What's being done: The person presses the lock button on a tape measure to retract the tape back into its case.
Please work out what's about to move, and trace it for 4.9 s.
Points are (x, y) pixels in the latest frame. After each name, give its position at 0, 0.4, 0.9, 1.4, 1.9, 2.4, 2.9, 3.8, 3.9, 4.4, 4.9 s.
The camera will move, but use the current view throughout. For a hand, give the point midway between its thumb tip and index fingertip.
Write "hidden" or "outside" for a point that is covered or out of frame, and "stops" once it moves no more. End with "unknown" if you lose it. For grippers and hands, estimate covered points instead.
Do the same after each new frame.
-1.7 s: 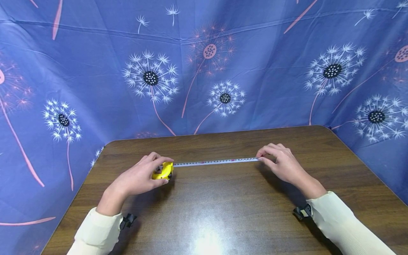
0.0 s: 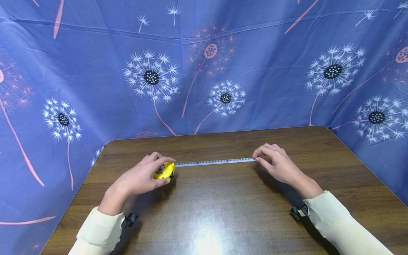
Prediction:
yellow tape measure: (166, 171) (167, 171) (168, 170) (169, 170) (171, 170) (172, 170) (173, 169) (176, 169) (176, 169) (178, 169) (180, 168)
left hand: (174, 173) (175, 172) (177, 172) (179, 172) (179, 172) (181, 172) (182, 171) (185, 172) (186, 172) (188, 171) (190, 171)
right hand: (261, 160) (259, 160) (257, 160) (257, 160) (254, 159) (252, 159) (251, 160) (247, 160) (247, 160) (244, 161) (243, 161)

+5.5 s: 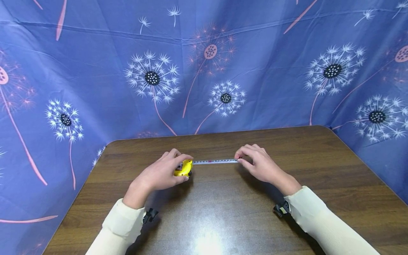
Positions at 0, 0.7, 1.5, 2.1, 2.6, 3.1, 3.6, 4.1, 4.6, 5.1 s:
yellow tape measure: (183, 168) (185, 168) (186, 168) (184, 167) (186, 167) (186, 168) (187, 168) (189, 168) (192, 168) (194, 169)
left hand: (193, 171) (195, 172) (195, 171) (193, 171) (195, 171) (196, 172) (196, 172) (198, 171) (201, 172) (204, 172)
right hand: (242, 161) (238, 161) (235, 161) (233, 161) (230, 161) (229, 161) (227, 161) (226, 162) stops

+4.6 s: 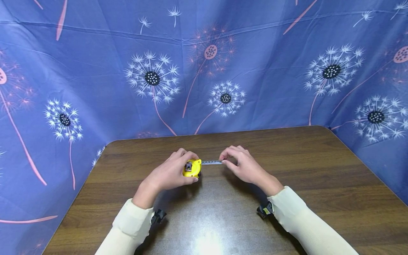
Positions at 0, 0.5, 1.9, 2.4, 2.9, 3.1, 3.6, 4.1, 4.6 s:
yellow tape measure: (192, 168) (194, 169) (199, 169) stops
left hand: (201, 172) (204, 172) (208, 173) stops
right hand: (226, 163) (224, 163) (220, 165) (218, 165) stops

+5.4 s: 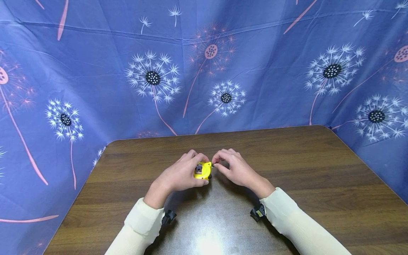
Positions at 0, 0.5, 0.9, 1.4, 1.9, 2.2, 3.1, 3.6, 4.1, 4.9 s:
yellow tape measure: (202, 171) (200, 171) (198, 171) (189, 172) (175, 173) (168, 174) (154, 178) stops
left hand: (211, 175) (210, 174) (207, 175) (197, 176) (183, 177) (176, 177) (161, 180) (162, 182) (163, 184) unknown
right hand: (218, 166) (219, 166) (224, 166) (237, 165) (254, 163) (263, 161) (291, 158) (298, 160) (299, 162) unknown

